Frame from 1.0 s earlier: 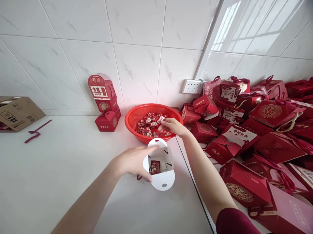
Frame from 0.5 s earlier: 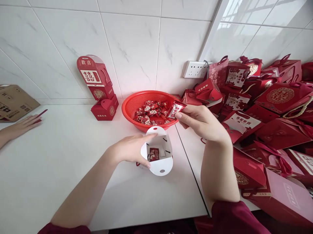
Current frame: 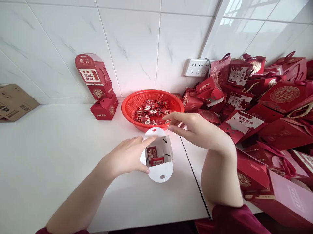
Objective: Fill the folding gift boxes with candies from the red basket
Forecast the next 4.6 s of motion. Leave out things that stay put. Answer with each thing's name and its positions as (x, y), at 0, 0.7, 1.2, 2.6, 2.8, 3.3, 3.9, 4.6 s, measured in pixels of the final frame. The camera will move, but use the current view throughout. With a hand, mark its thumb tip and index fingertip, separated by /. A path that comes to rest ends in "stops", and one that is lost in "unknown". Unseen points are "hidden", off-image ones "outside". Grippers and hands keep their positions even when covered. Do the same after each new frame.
red folding gift box with gold emblem: (158, 156) (156, 152) (157, 153) (154, 152) stops
shiny red and gold candy packet: hidden hidden hidden (139, 114) (140, 118) (146, 125) (148, 127) (150, 131)
left hand: (150, 173)/(158, 139) (155, 157)/(156, 142) (154, 168)/(153, 145) (149, 124)/(152, 117) (150, 125)/(153, 119) (145, 119)/(149, 128) (148, 129)/(151, 131) (156, 130)/(159, 129)
right hand: (170, 127)/(162, 122) (156, 102)/(158, 100) (158, 113)/(158, 112) (156, 119)/(149, 111) (152, 124)/(150, 113) (160, 117)/(156, 109) (159, 118)/(157, 110) (157, 120)/(156, 112)

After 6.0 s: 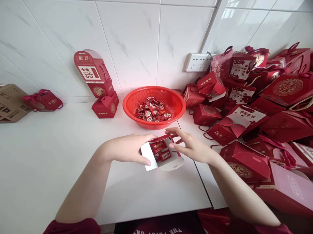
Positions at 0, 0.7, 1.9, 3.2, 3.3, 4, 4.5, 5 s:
red folding gift box with gold emblem: (162, 153) (164, 153) (162, 154) (99, 130) (86, 114) (95, 98) stops
left hand: (151, 163)/(161, 144) (159, 136)/(156, 136) (159, 137)/(160, 141) (95, 126)/(90, 120) (86, 109)/(78, 103) (99, 89)/(95, 88) (111, 104)/(78, 97) (108, 111)/(89, 107)
right hand: (171, 145)/(166, 132) (180, 132)/(179, 137) (165, 155)/(163, 141) (161, 156)/(156, 147) (161, 157)/(155, 149) (164, 160)/(154, 157) stops

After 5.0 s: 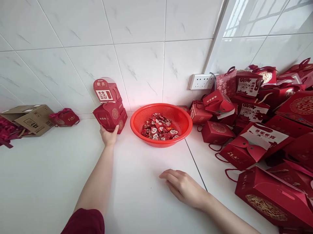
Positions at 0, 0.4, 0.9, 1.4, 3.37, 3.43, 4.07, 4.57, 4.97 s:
red folding gift box with cord handle: (243, 153) (243, 153) (243, 153) (243, 153) (246, 149) (242, 145) (163, 181) (160, 180) (159, 179)
left hand: (118, 127)/(102, 123) (117, 126)/(100, 123) (116, 124)/(100, 122) (116, 125)/(101, 122) (141, 166)/(148, 162) (141, 172)/(149, 168) (160, 200)/(158, 181) (144, 183)/(155, 174) (147, 187)/(150, 186)
right hand: (171, 184)/(160, 180) (170, 184)/(161, 181) (170, 184)/(161, 181) (170, 184)/(160, 181) (269, 132)/(267, 138) (266, 133)/(263, 138) (181, 171)/(176, 166) (173, 176)/(164, 171) (167, 190)/(169, 196)

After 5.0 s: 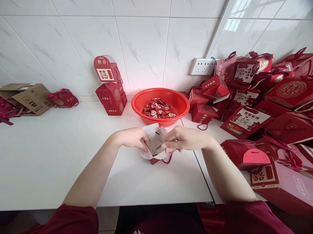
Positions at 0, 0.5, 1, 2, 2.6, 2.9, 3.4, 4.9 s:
red folding gift box with cord handle: (157, 146) (157, 146) (160, 152) (157, 139) (159, 141) (158, 143) (162, 141) (159, 142)
dark red candy packet: hidden hidden hidden hidden (168, 109) (172, 108) (165, 134) (157, 143)
left hand: (147, 151)/(149, 152) (147, 142)/(151, 147) (162, 157)/(163, 135) (153, 147)/(157, 128) (154, 151)/(159, 128) (152, 151)/(161, 125) (157, 151)/(163, 127) (155, 152)/(159, 129)
right hand: (164, 149)/(166, 154) (165, 151)/(167, 156) (163, 157)/(164, 153) (163, 116)/(164, 115) (165, 108)/(165, 108) (169, 111)/(166, 106) (166, 119)/(159, 116) (151, 117)/(150, 111)

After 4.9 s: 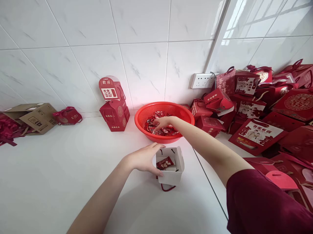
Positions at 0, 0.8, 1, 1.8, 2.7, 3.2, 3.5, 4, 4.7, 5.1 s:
right hand: (157, 132)/(154, 126) (163, 130)/(160, 125) (166, 130)/(166, 126) unknown

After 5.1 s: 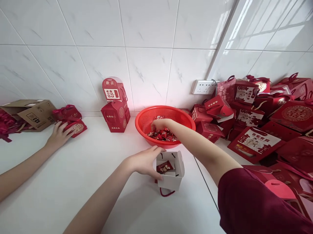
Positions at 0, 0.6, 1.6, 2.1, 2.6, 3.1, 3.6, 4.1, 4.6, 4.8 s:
red candy packet with gold print: (154, 128) (167, 168) stops
red patterned wrapped candy: hidden hidden hidden hidden hidden hidden hidden (164, 113) (165, 164) (165, 164)
left hand: (164, 183)/(166, 152) (165, 181)/(172, 150) (168, 176)/(179, 152) (160, 179)/(173, 148) (170, 154)/(171, 154) (160, 133)/(163, 132) (162, 122)/(163, 116) (165, 113)/(170, 111) (168, 169)/(169, 144) (143, 164)/(143, 150)
right hand: (157, 133)/(152, 132) (176, 144)/(170, 146) (176, 185)/(182, 161) (181, 176)/(184, 168) (185, 175)/(184, 169) (187, 170)/(184, 167) (186, 166)/(182, 162) (186, 167)/(182, 163) (188, 169)/(186, 157) (197, 166)/(199, 153)

